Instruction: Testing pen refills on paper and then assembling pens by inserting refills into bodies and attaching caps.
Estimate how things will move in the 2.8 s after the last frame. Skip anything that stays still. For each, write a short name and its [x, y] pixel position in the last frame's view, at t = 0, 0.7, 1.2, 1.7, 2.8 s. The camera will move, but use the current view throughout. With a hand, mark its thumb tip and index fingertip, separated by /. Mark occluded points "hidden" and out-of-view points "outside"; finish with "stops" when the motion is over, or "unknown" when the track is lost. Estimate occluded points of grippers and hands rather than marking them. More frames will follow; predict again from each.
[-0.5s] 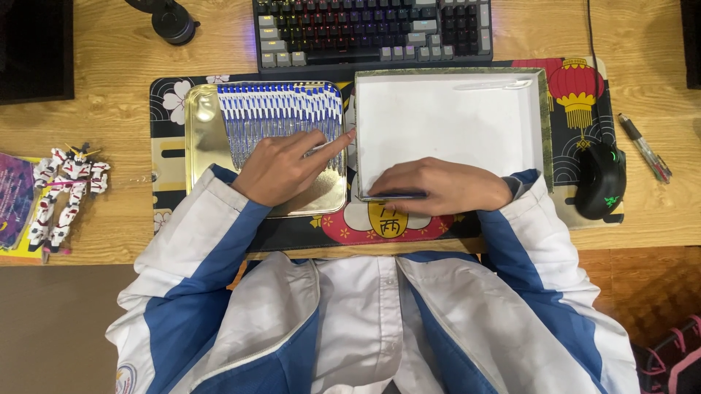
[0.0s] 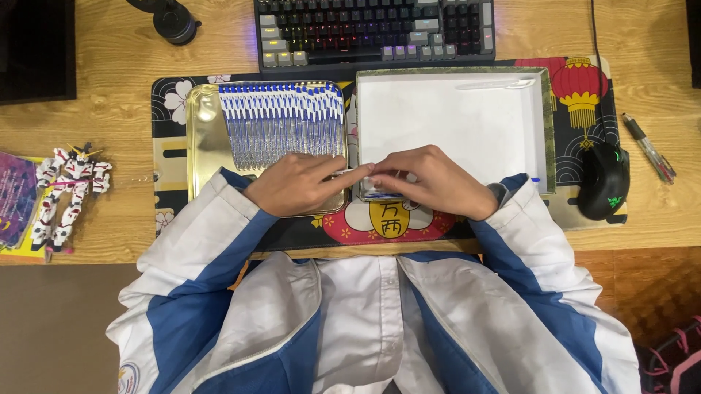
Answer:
small clear pen tip cap: hidden [371, 168] [395, 111] [369, 89] [364, 85]
left hand: [341, 179]/[369, 170] [343, 183]/[370, 171] [342, 168]/[363, 152] [328, 161]/[361, 158] [347, 173]/[370, 159]
right hand: [375, 182]/[367, 174] [376, 176]/[366, 167] [401, 112]/[404, 111] [370, 91]/[375, 88] [363, 178]/[371, 173]

